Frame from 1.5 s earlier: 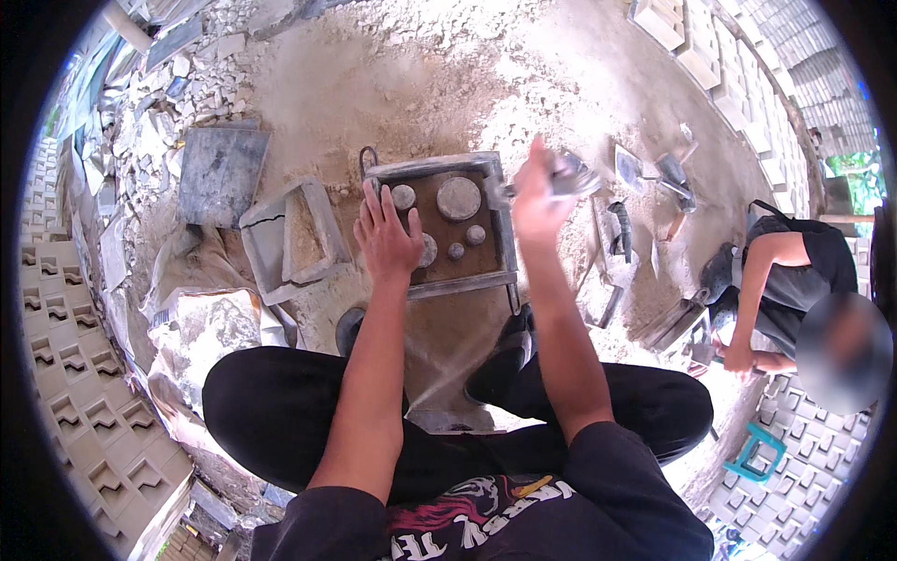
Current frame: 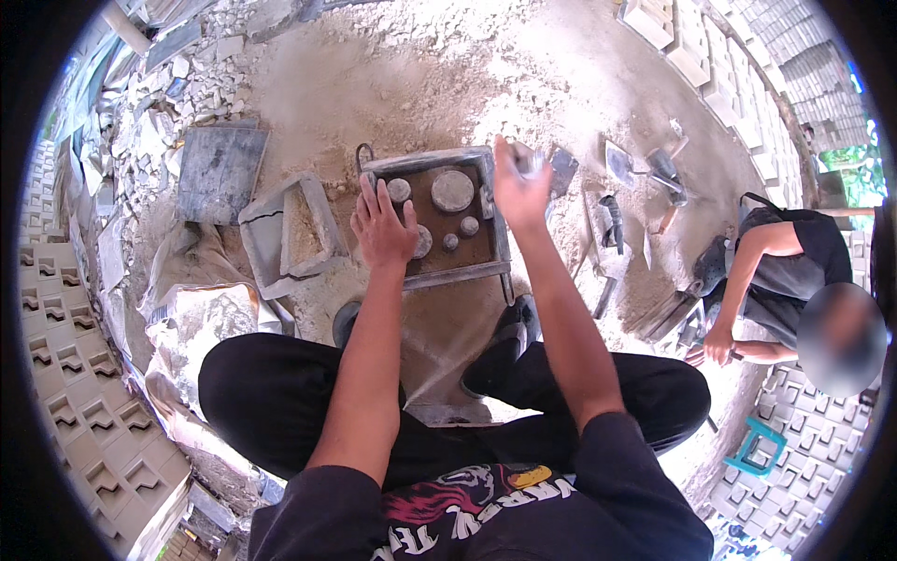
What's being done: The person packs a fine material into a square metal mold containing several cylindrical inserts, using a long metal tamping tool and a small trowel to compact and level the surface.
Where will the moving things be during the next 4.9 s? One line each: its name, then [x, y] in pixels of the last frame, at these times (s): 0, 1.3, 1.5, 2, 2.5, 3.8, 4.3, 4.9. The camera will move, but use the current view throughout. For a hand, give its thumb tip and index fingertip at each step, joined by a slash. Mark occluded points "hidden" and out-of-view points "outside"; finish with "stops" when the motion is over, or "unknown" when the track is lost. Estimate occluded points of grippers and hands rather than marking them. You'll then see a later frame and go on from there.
long metal tamping tool: [521, 168] [540, 167] [514, 176] [528, 210] [525, 190] [422, 36] outside hidden
left hand: [401, 207]/[372, 183] [399, 205]/[369, 183] [406, 202]/[375, 180] [400, 195]/[372, 177] [447, 197]/[424, 170] outside/[435, 45] outside unknown
right hand: [507, 138]/[502, 166] [525, 126]/[525, 153] [497, 150]/[500, 163] [503, 171]/[503, 204] [510, 162]/[511, 182] [572, 93]/[528, 106] [600, 36]/[548, 55] unknown

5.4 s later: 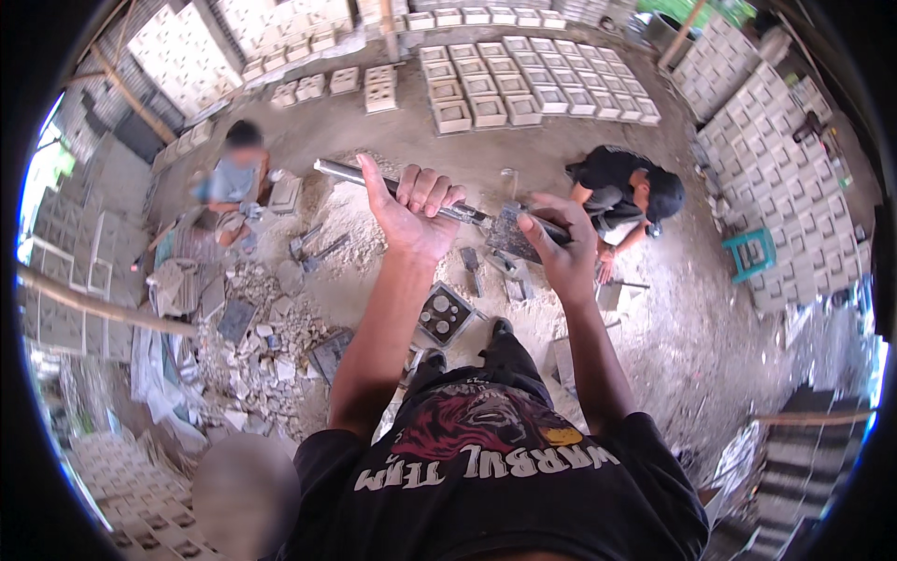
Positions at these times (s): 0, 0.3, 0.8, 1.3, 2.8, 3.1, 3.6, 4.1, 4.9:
long metal tamping tool: [451, 210] [462, 229] [574, 284] [608, 306] [607, 320] [598, 305] [566, 281] [528, 281] [475, 234]
left hand: [356, 158]/[398, 205] [379, 129]/[387, 185] [551, 169]/[537, 225] [620, 207]/[593, 256] [633, 241]/[603, 281] [617, 219]/[589, 261] [546, 175]/[527, 224] [529, 195]/[501, 238] [484, 243]/[485, 234]
right hand: [519, 224]/[538, 195] [531, 258]/[533, 251] [578, 332]/[575, 333] [586, 344]/[600, 336] [595, 360]/[606, 351] [581, 353]/[595, 340] [684, 412]/[681, 340] [608, 319]/[613, 295] [477, 236]/[468, 216]

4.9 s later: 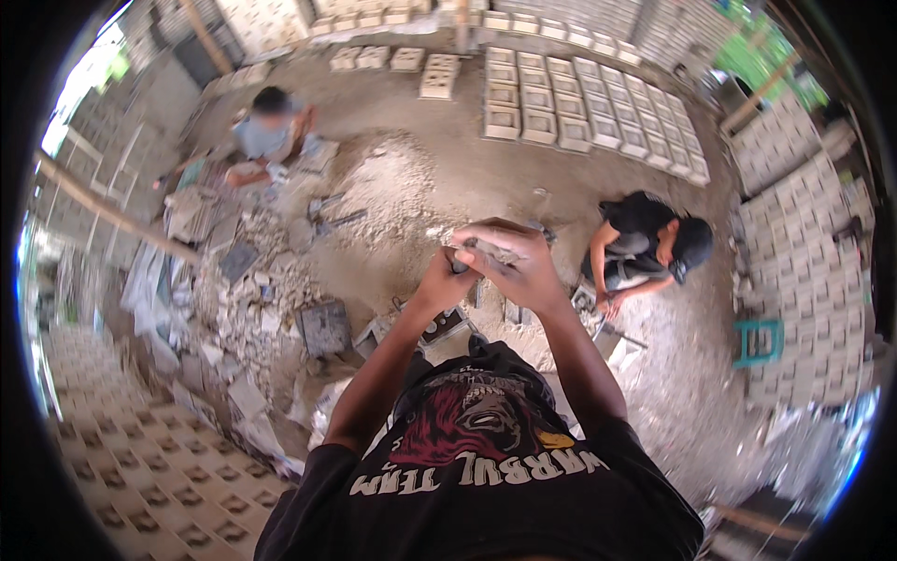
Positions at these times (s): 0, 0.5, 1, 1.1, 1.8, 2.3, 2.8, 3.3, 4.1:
long metal tamping tool: [469, 252] [419, 282] [417, 274] [432, 289] [455, 308] [452, 313] [450, 316] [445, 325] [434, 330]
left hand: [481, 262]/[485, 253] [429, 283]/[425, 283] [379, 310]/[370, 305] [374, 327]/[368, 326] [425, 322]/[422, 323] [428, 328]/[418, 323] [439, 326]/[432, 317] [424, 330]/[418, 324] [417, 319]/[413, 316]
right hand: [465, 256]/[462, 232] [415, 290]/[408, 272] [415, 273]/[415, 264] [431, 289]/[432, 280] [461, 309]/[459, 301] [444, 302]/[453, 311] [439, 312]/[438, 315] [432, 318]/[432, 325] [416, 327]/[422, 332]

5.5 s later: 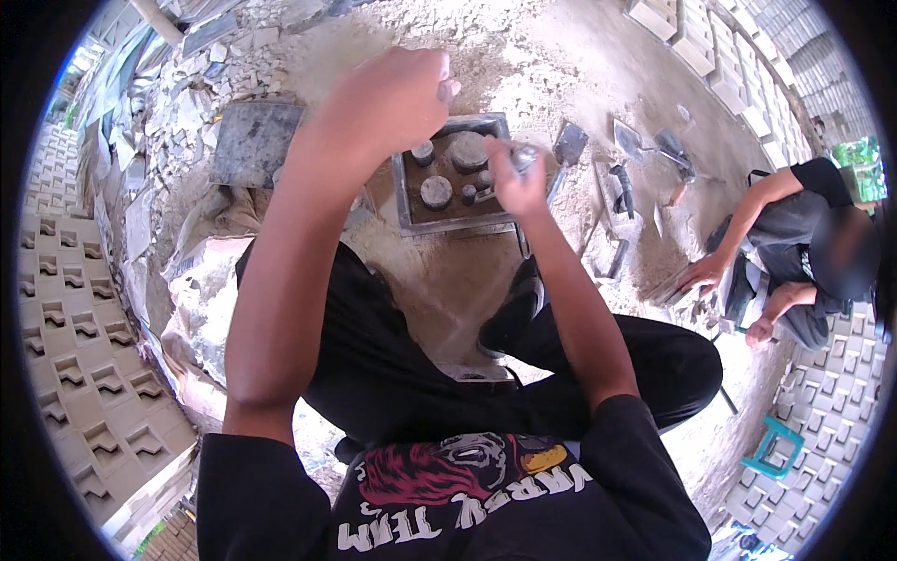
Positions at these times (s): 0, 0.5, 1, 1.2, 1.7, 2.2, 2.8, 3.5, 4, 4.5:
long metal tamping tool: [510, 168] [508, 178] [496, 163] [480, 160] [469, 167] [437, 175] [425, 145] [428, 178] [430, 137] [426, 112]
left hand: [443, 82]/[429, 83] [452, 109]/[441, 102] [431, 110]/[431, 103] [419, 120]/[423, 115] [404, 119]/[416, 105] [391, 106]/[401, 89] [335, 63]/[293, 80] [363, 62]/[324, 74] [408, 41]/[372, 55] [390, 30]/[349, 62]
right hand: [482, 139]/[481, 151] [479, 149]/[479, 165] [471, 142]/[471, 166] [461, 146]/[463, 165] [437, 145]/[443, 172] [409, 157]/[419, 184] [385, 139]/[409, 165] [407, 144]/[416, 180] [401, 109]/[406, 141] [414, 75]/[411, 101]

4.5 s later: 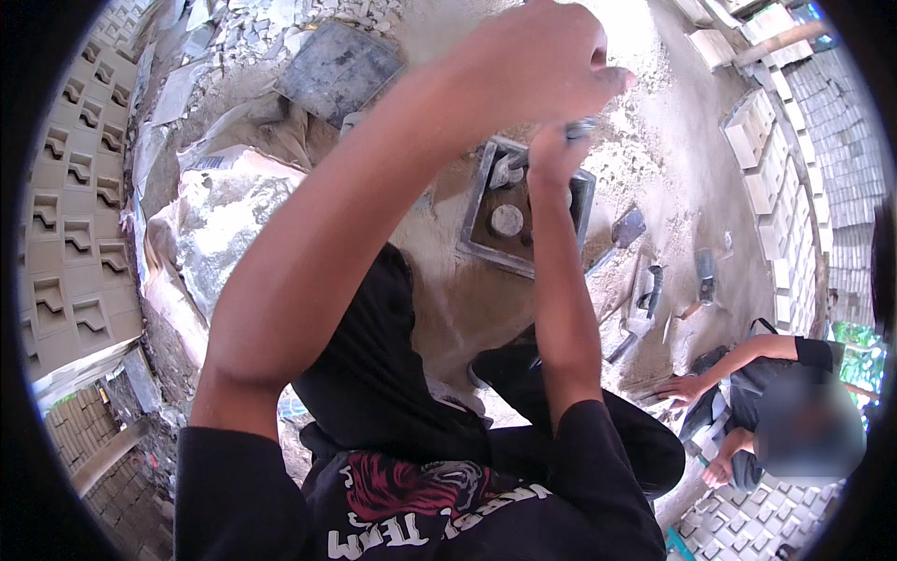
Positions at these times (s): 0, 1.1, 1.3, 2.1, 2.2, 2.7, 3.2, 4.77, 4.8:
long metal tamping tool: [549, 147] [551, 171] [534, 203] [538, 230] [529, 209] [526, 229] [541, 242] [575, 206] [578, 204]
left hand: [619, 86]/[556, 80] [626, 103]/[563, 91] [629, 106]/[563, 91] [633, 118]/[580, 108] [641, 124]/[589, 112] [635, 131]/[577, 109] [644, 160]/[590, 131] [644, 169]/[596, 141] [642, 167]/[594, 140]
right hand: [558, 107]/[540, 128] [555, 144]/[536, 168] [540, 156]/[525, 174] [524, 183]/[508, 212] [515, 181]/[503, 210] [501, 204]/[513, 236] [510, 211]/[517, 236] [575, 175]/[560, 195] [579, 173]/[562, 194]

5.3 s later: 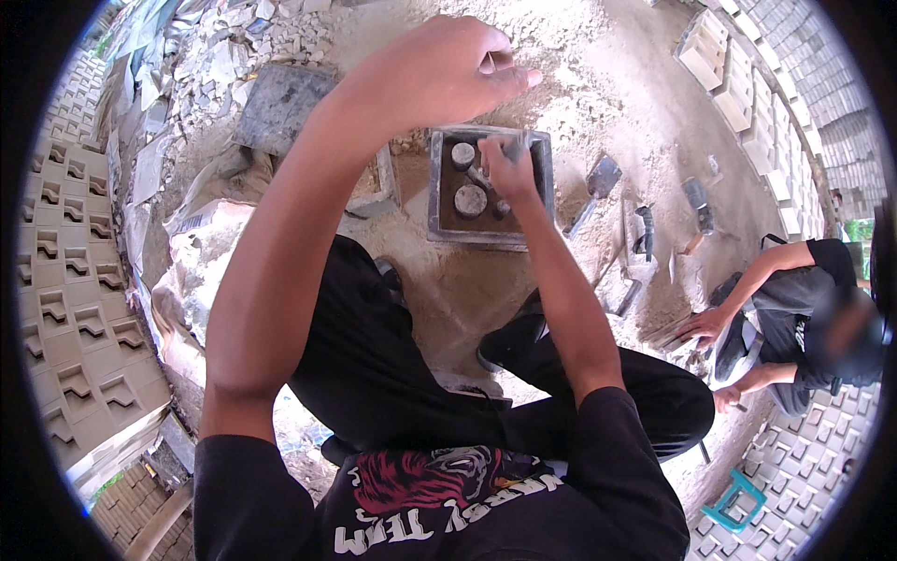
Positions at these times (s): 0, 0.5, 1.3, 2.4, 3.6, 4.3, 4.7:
long metal tamping tool: [502, 158] [473, 143] [523, 158] [561, 196] [519, 152] [530, 132] [490, 80]
left hand: [539, 83]/[474, 80] [519, 69]/[457, 73] [515, 55]/[458, 66] [572, 87]/[523, 79] [531, 66]/[485, 70] [534, 67]/[489, 56] [521, 82]/[474, 77]
right hand: [482, 138]/[484, 151] [451, 131]/[456, 145] [494, 139]/[495, 161] [544, 164]/[538, 180] [506, 121]/[510, 141] [522, 85]/[507, 118] [481, 77]/[486, 90]

